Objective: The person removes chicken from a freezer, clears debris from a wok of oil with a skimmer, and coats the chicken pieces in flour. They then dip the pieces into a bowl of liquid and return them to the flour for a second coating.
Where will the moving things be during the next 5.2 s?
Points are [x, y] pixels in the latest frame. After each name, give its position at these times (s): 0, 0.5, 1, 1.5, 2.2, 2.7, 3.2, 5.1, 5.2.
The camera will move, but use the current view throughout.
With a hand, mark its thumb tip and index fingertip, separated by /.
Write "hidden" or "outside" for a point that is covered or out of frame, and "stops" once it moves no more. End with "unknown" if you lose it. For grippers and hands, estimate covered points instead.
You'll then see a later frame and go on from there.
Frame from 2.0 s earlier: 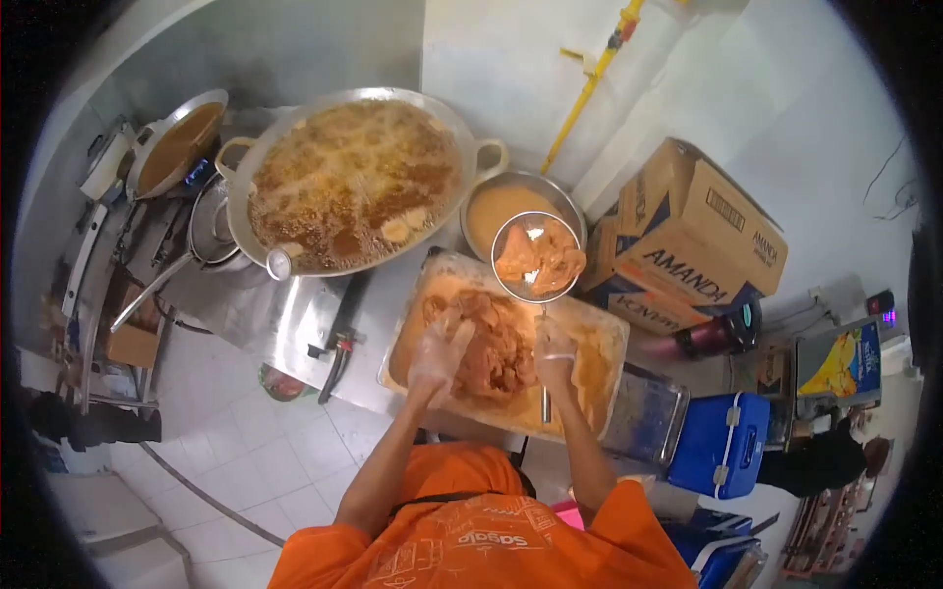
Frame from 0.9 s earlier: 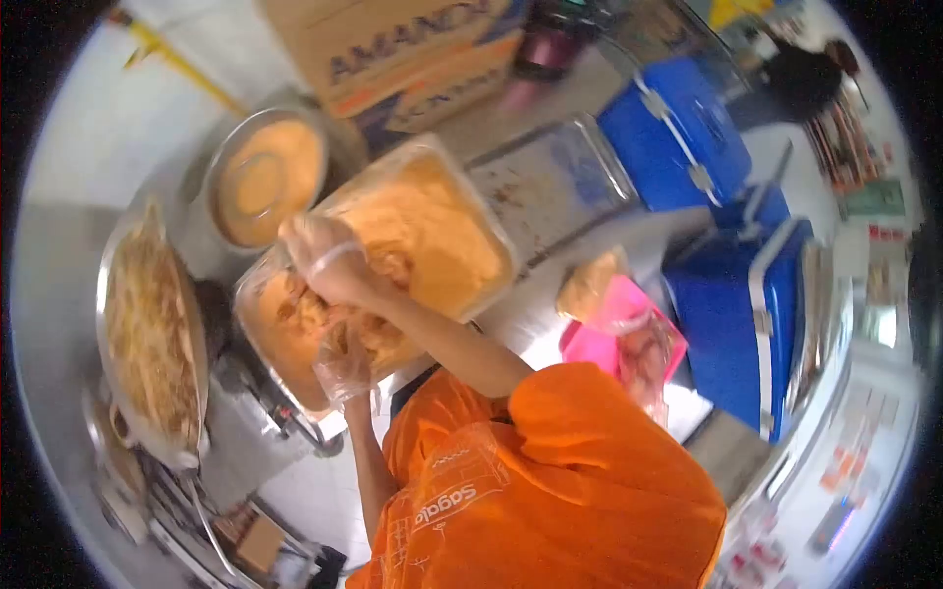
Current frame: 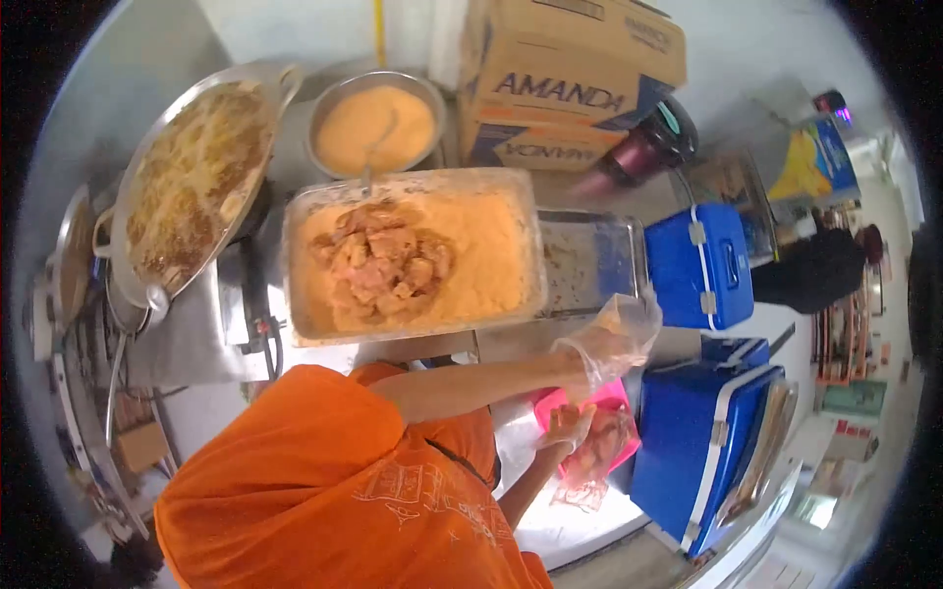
clear plastic flour bag: [625, 330] [536, 231] [417, 230] [382, 220] [376, 220] [342, 240] [366, 191] [253, 397] [256, 389]
left hand: [619, 375]/[621, 366] [575, 322]/[575, 313] [324, 211]/[334, 214] [328, 218]/[329, 224] [310, 231]/[316, 246] [297, 276]/[294, 287] [307, 327]/[295, 326] [244, 413]/[227, 401] [268, 398]/[251, 378]
right hand: [592, 406]/[584, 398] [535, 302]/[517, 271] [461, 221]/[490, 185] [361, 207]/[348, 168] [362, 182]/[352, 165] [348, 192]/[333, 174] [420, 149]/[423, 124] [284, 409]/[287, 402] [278, 409]/[281, 400]

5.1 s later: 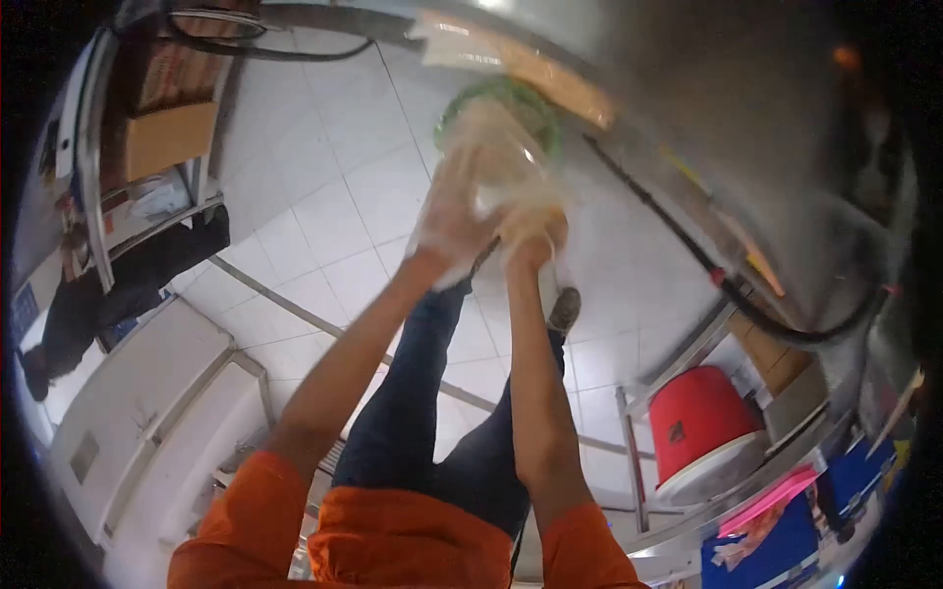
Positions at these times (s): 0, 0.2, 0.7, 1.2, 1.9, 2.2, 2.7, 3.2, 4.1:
clear plastic flour bag: [501, 159] [488, 139] [497, 132] stops
left hand: [508, 199]/[479, 142] [507, 172]/[500, 119] [481, 166]/[481, 144] [598, 473]/[608, 456] [865, 492]/[872, 472] unknown
right hand: [526, 210]/[538, 203] [511, 202]/[527, 191] [597, 382]/[586, 370] [683, 495]/[702, 456] unknown

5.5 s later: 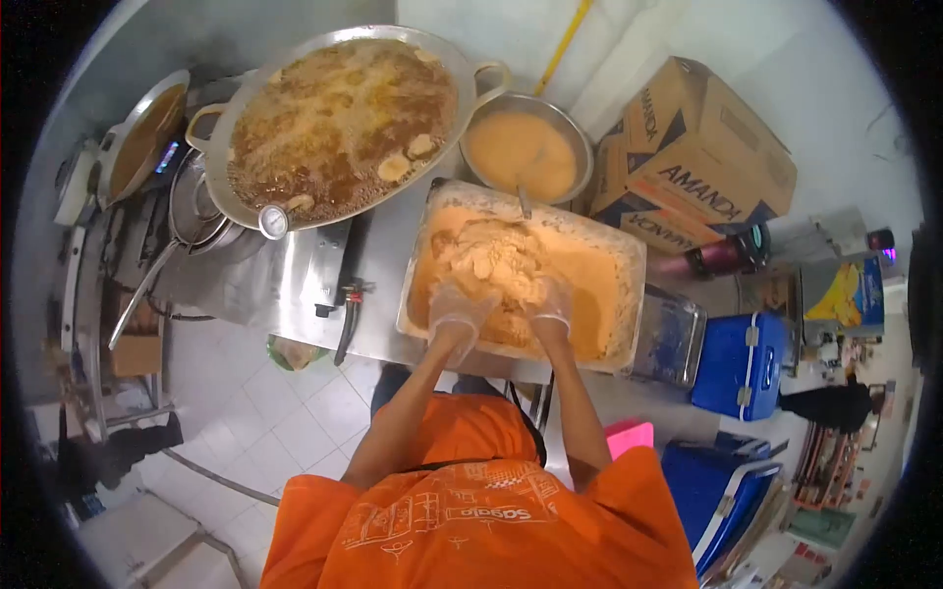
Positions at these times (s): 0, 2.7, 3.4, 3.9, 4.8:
pile of chicken pieces: [497, 265] [506, 302] [517, 298] [534, 288] [530, 291]
left hand: [483, 286]/[455, 276] [500, 248]/[497, 256] [490, 292]/[480, 269] [521, 275]/[496, 270] [512, 315]/[489, 301]
right hand: [525, 294]/[543, 275] [545, 266]/[542, 262] [596, 289]/[590, 288] [584, 294]/[577, 303] [583, 311]/[577, 320]

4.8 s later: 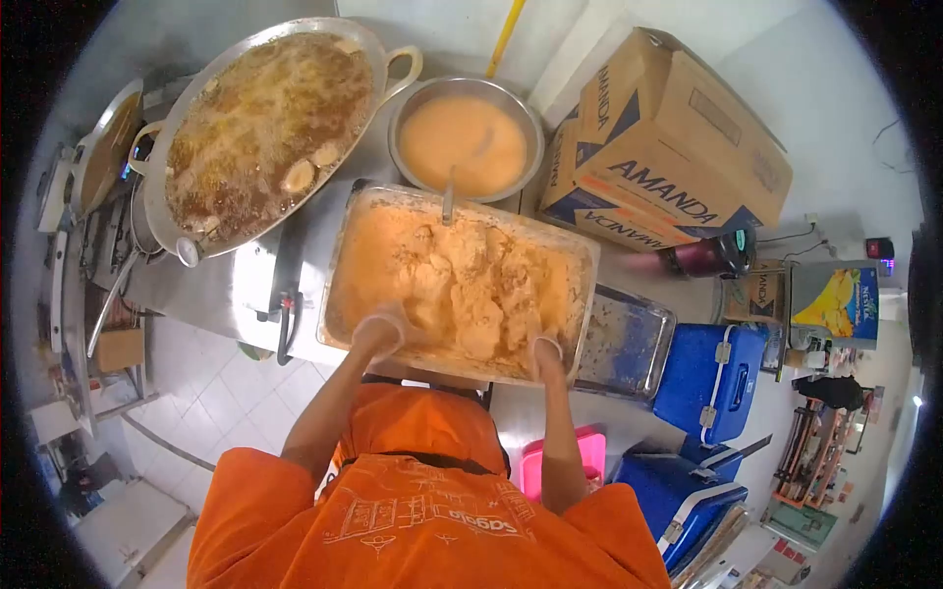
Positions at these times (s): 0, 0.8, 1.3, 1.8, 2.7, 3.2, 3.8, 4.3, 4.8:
left hand: [432, 327]/[413, 310] [445, 280]/[435, 269] [434, 244]/[405, 245] [453, 291]/[440, 288] [417, 242]/[402, 238] [446, 255]/[440, 252] [475, 287]/[468, 270] [435, 306]/[432, 296] [480, 294]/[446, 283]
right hand: [529, 315]/[525, 321] [529, 277]/[522, 285] [523, 271]/[529, 281] [509, 287]/[514, 284] [529, 264]/[536, 266] [497, 253]/[509, 275] [496, 254]/[491, 262] [533, 300]/[523, 304] [578, 289]/[545, 286]

